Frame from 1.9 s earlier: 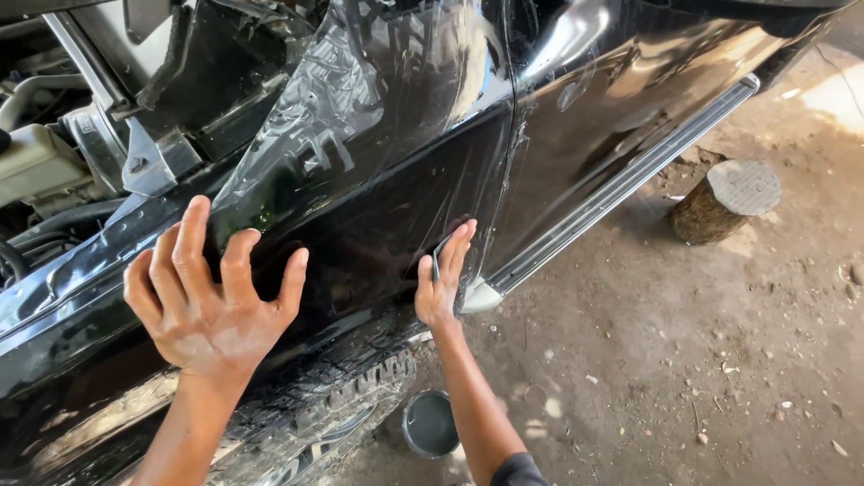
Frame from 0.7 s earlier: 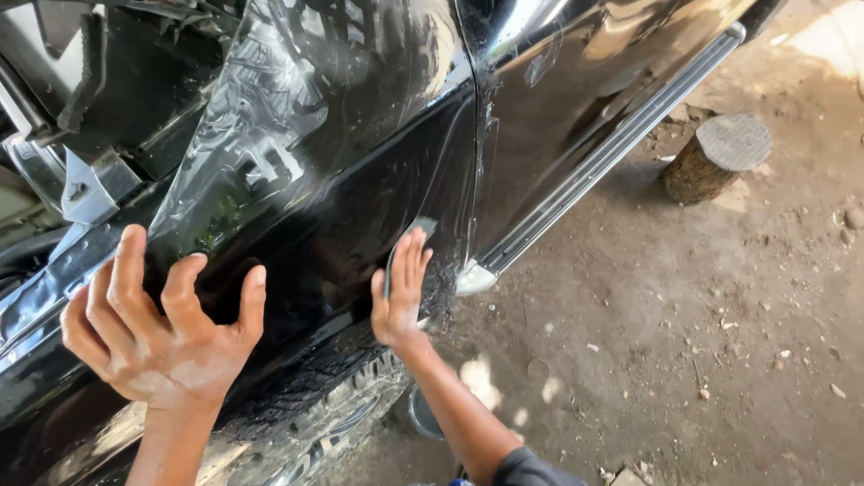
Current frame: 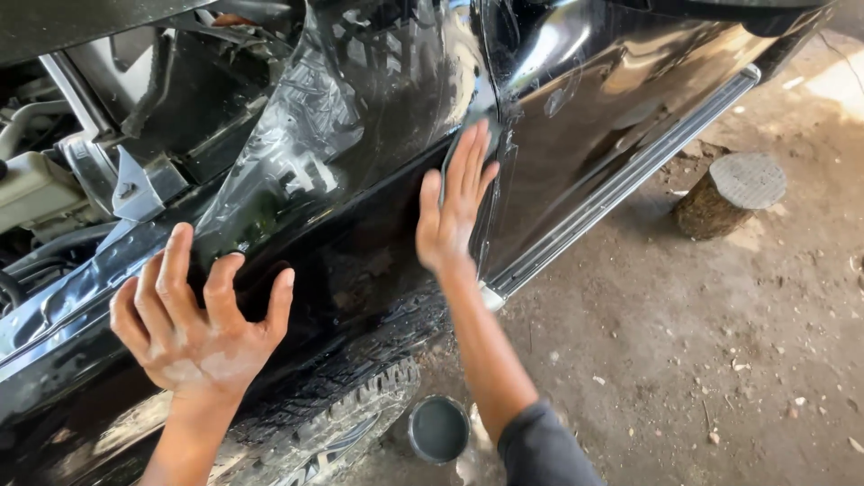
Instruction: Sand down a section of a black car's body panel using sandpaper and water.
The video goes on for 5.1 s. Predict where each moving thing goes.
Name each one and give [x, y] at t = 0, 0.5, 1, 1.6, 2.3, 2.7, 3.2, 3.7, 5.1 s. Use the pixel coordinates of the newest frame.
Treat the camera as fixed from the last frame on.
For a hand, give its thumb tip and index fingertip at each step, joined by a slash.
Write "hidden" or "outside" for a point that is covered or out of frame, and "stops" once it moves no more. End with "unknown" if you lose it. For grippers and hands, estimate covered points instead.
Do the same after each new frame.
grey-green sandpaper piece: [467, 151] [429, 222] [388, 288] [466, 154] [442, 164] [427, 170] [455, 137] [407, 229] [396, 264]
left hand: [279, 268]/[224, 258] [287, 269]/[221, 252] [283, 273]/[219, 258] [277, 276]/[213, 258] [262, 266]/[214, 252] [270, 269]/[219, 254] [273, 272]/[217, 256] [275, 274]/[217, 258] [230, 268]/[155, 263]
right hand: [421, 193]/[466, 149] [392, 254]/[425, 212] [366, 299]/[395, 255] [405, 214]/[442, 169] [404, 221]/[439, 181] [382, 209]/[429, 159] [414, 180]/[461, 130] [370, 257]/[416, 209] [376, 273]/[400, 230]

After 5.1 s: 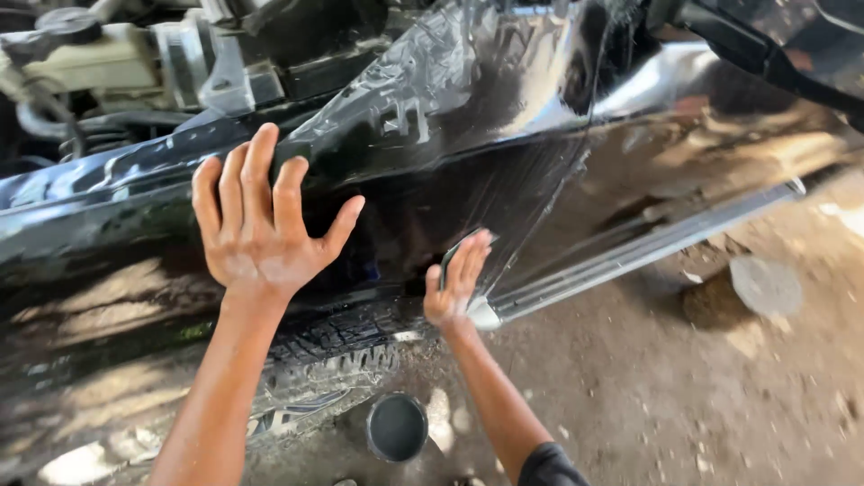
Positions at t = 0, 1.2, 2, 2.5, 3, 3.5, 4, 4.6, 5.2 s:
grey-green sandpaper piece: [462, 257] [496, 258] [506, 255] [484, 258] [425, 228] [426, 205] [486, 193] [533, 208] [554, 199]
left hand: [351, 198]/[297, 169] [315, 214]/[263, 179] [319, 209]/[262, 177] [313, 212]/[262, 178] [309, 208]/[261, 179] [299, 203]/[256, 183] [298, 201]/[256, 186] [283, 202]/[235, 181] [255, 229]/[176, 199]
right hand: [440, 258]/[478, 228] [463, 264]/[502, 230] [480, 264]/[514, 233] [450, 271]/[472, 233] [400, 270]/[414, 228] [421, 242]/[416, 198] [462, 234]/[462, 193] [474, 239]/[483, 203] [471, 227]/[487, 185]

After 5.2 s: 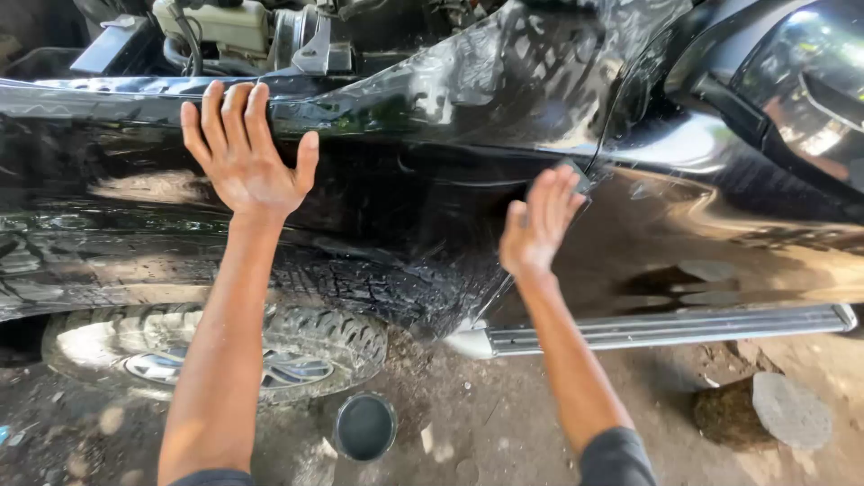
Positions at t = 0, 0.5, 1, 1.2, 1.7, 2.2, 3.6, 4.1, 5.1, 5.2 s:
grey-green sandpaper piece: [560, 188] [513, 183] [469, 201] [348, 184] [301, 211] [299, 208] [325, 231] [354, 220] [419, 290] [425, 278]
left hand: [312, 129]/[266, 90] [204, 116]/[174, 85] [195, 124]/[154, 75] [196, 124]/[158, 75] [206, 126]/[162, 81] [200, 130]/[166, 84] [205, 138]/[159, 88] [207, 146]/[166, 97] [406, 296]/[413, 247] [397, 284]/[399, 238]
right hand: [483, 199]/[505, 165] [454, 194]/[461, 165] [416, 214]/[416, 182] [344, 212]/[346, 176] [314, 237]/[307, 207] [317, 243]/[304, 213] [358, 258]/[351, 229] [376, 251]/[365, 227] [415, 265]/[414, 272] [437, 251]/[440, 242]

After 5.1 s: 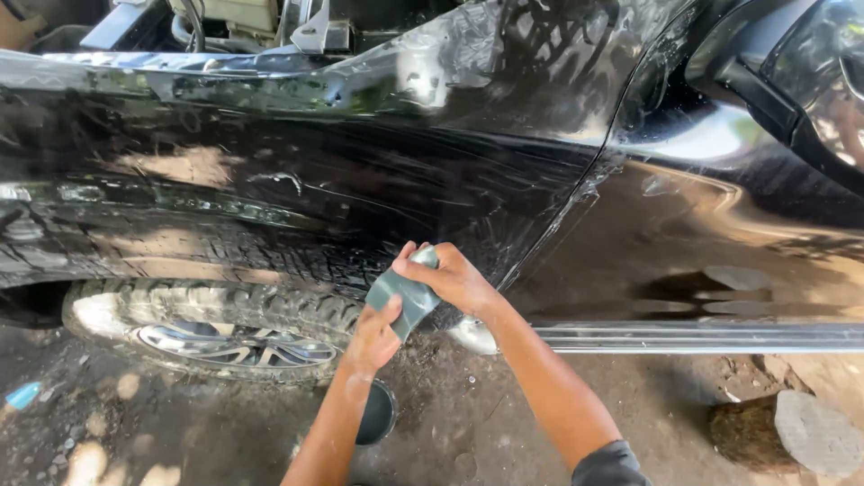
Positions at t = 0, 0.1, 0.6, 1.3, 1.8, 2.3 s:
grey-green sandpaper piece: [405, 290] [412, 279] [465, 223] [461, 197] [458, 178] [369, 179]
left hand: [387, 296]/[405, 246] [379, 283]/[390, 235] [477, 211]/[445, 176] [424, 159]/[362, 135] [441, 169]/[391, 132] [412, 161]/[354, 124]
right hand: [403, 264]/[404, 271] [426, 251]/[432, 242] [514, 151]/[534, 110] [531, 151]/[551, 110] [539, 146]/[548, 109] [544, 153]/[553, 117]

